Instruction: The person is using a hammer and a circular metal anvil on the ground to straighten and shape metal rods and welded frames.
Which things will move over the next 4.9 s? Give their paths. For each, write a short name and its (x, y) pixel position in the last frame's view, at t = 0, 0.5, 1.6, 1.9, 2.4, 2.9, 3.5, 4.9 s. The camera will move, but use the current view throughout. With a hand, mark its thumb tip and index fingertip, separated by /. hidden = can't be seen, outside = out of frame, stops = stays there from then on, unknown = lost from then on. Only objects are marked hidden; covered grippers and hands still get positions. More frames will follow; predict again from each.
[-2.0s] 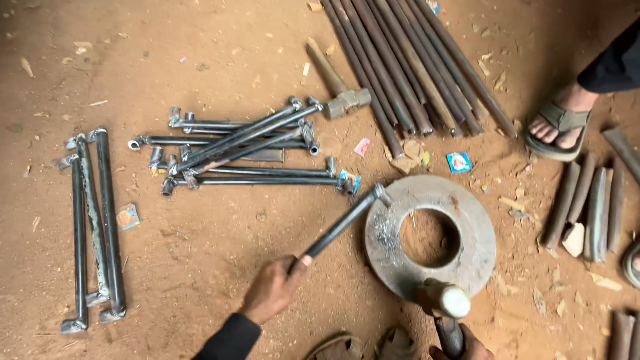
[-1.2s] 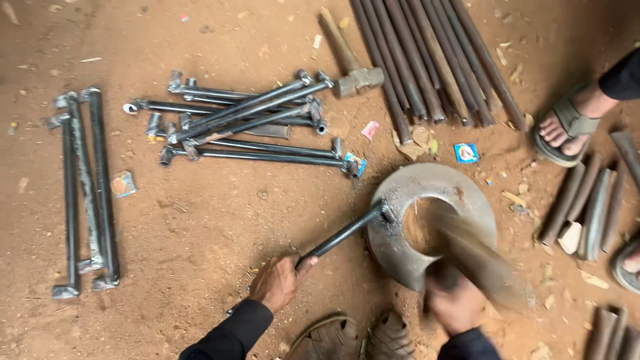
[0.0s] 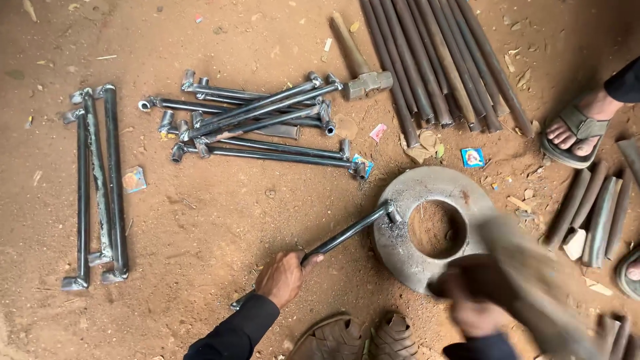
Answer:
dark metal rod with welded end sockets: (314, 254) (314, 253) (314, 265) (311, 262) (315, 259) (313, 256) (317, 231) (317, 251)
sledgehammer with dark handle: (510, 280) (514, 269) (530, 229) (410, 213) (421, 221) (430, 230) (458, 291) (463, 306)
left hand: (317, 259)/(297, 276) (314, 259)/(297, 273) (315, 272)/(296, 272) (313, 271)/(292, 273) (315, 266)/(296, 261) (311, 266)/(292, 260) (306, 242)/(292, 237) (317, 255)/(300, 251)
right hand: (450, 273)/(455, 264) (451, 288)/(456, 278) (475, 270)/(489, 255) (419, 262)/(426, 250) (428, 264)/(437, 249) (436, 275)/(443, 255) (457, 342)/(469, 319) (449, 351)/(466, 326)

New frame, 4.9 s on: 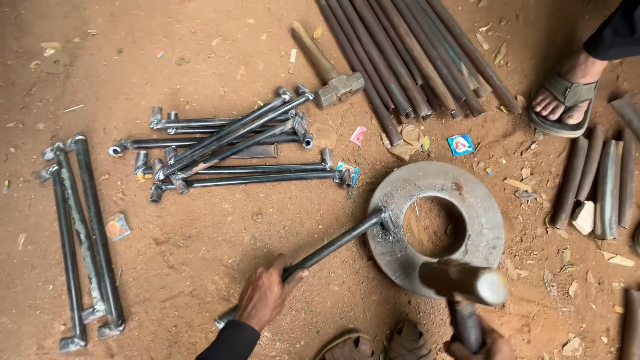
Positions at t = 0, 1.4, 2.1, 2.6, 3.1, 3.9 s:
dark metal rod with welded end sockets: (304, 264) (310, 273) (309, 283) (309, 269) (314, 263) (315, 266)
sledgehammer with dark handle: (462, 292) (424, 238) (428, 269) (451, 267) (490, 263) (442, 249)
left hand: (304, 269)/(287, 266) (314, 278)/(295, 298) (306, 283)/(286, 291) (309, 276)/(292, 291) (313, 274)/(295, 292) (318, 271)/(298, 294)
right hand: (453, 340)/(468, 312) (418, 282)/(422, 264) (415, 260)/(422, 253) unknown

